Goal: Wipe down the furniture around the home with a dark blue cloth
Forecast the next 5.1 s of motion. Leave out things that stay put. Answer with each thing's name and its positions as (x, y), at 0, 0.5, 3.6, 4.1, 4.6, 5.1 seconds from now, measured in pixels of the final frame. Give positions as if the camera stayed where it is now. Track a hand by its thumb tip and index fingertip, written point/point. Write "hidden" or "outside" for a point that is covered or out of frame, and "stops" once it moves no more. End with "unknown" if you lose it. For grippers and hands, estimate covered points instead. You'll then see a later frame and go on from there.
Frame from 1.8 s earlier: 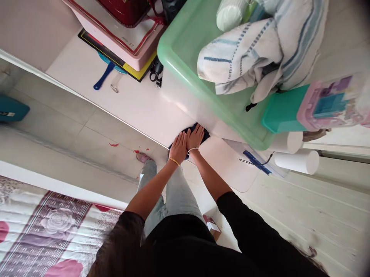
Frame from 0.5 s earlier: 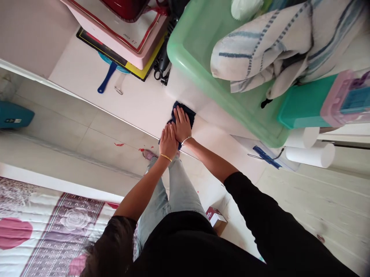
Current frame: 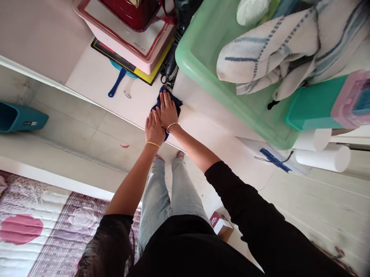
dark blue cloth: (168, 108) (169, 112) (154, 119) stops
black hair dryer: (180, 31) (180, 31) (178, 42) (179, 26) (179, 8) outside
left hand: (161, 126)/(155, 110) (161, 132)/(157, 117) (183, 57)/(183, 55) unknown
right hand: (157, 106)/(161, 92) (157, 112)/(162, 100) (145, 111)/(155, 104) (161, 75)/(171, 80) (158, 65)/(157, 68) (151, 70)/(156, 65)

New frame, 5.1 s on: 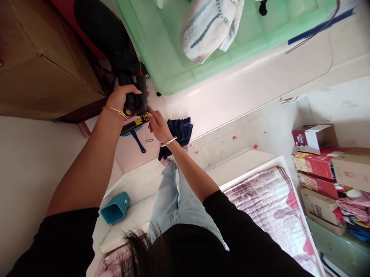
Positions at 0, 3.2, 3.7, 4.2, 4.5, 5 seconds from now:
dark blue cloth: (179, 133) (143, 82) (131, 67) (130, 65) (149, 97) (153, 109)
black hair dryer: (119, 54) hidden hidden (133, 202) (132, 200) (127, 204)
right hand: (149, 116)/(146, 109) (143, 95)/(140, 79) (134, 72)/(130, 57) (130, 72)/(128, 73) (148, 101)/(137, 97) (160, 110)/(146, 100)

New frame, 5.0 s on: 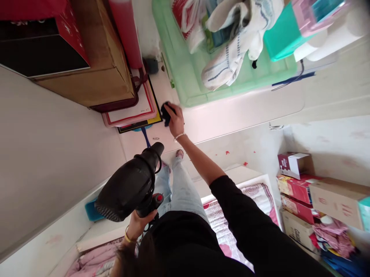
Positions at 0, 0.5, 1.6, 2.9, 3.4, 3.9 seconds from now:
dark blue cloth: (166, 112) (164, 97) (168, 127) (168, 127) (167, 128) (199, 120)
black hair dryer: (132, 187) hidden (132, 180) (120, 191) (129, 186) (132, 188)
small black plastic piece: hidden (182, 123) (196, 142) (242, 99) (258, 72) (258, 72)
right hand: (172, 115)/(163, 105) (163, 105)/(159, 97) (194, 140)/(195, 141) (238, 101)/(233, 91) (165, 138)/(159, 130) (194, 123)/(195, 115)

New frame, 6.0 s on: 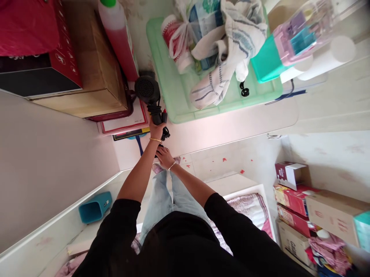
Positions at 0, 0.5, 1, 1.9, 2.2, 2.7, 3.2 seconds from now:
dark blue cloth: (160, 150) (160, 147) (158, 147) (165, 140) (177, 136) (172, 135) (157, 131)
black hair dryer: (150, 94) (151, 89) (147, 81) (146, 89) stops
blue plastic hand fan: (138, 138) (138, 138) (138, 138) (138, 138) (138, 139) (138, 138) (137, 146)
left hand: (166, 122)/(160, 114) (169, 114)/(163, 108) (166, 106)/(159, 100) (163, 138)/(159, 134) (144, 151)/(141, 149) (142, 149)/(140, 145) (143, 161)/(143, 161)
right hand: (158, 156)/(152, 152) (159, 157)/(152, 151) (159, 157)/(151, 151) (167, 152)/(162, 145) (176, 138)/(177, 129) (169, 141)/(168, 132) (155, 138)/(151, 129)

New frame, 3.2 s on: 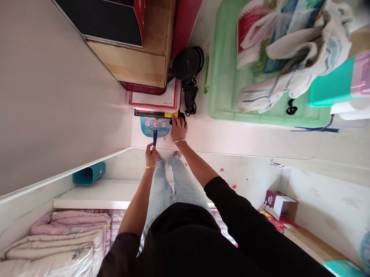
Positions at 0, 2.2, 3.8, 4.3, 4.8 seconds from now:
dark blue cloth: (179, 119) (185, 146) stops
blue plastic hand fan: (155, 127) (134, 156) hidden hidden hidden
left hand: (156, 144)/(155, 143) (149, 181)/(147, 178) unknown
right hand: (174, 125)/(173, 114) (175, 164)/(173, 160) unknown

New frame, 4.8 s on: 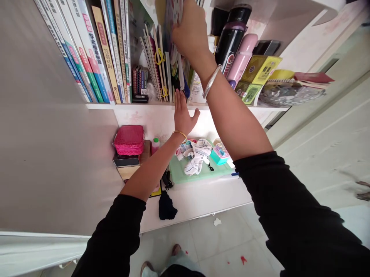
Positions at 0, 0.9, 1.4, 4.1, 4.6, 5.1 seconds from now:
dark blue cloth: (166, 206) (166, 206) (166, 206) (161, 192) (149, 200) (155, 196)
blue plastic hand fan: (179, 65) (172, 69) (171, 67) hidden hidden hidden
left hand: (198, 107)/(184, 89) (185, 108)/(175, 93) (188, 104)/(176, 87) (172, 204)/(171, 196) (148, 205)/(142, 197) (163, 206)/(159, 198)
right hand: (181, 27)/(176, 11) (166, 51)/(167, 32) (171, 58)/(165, 43) unknown

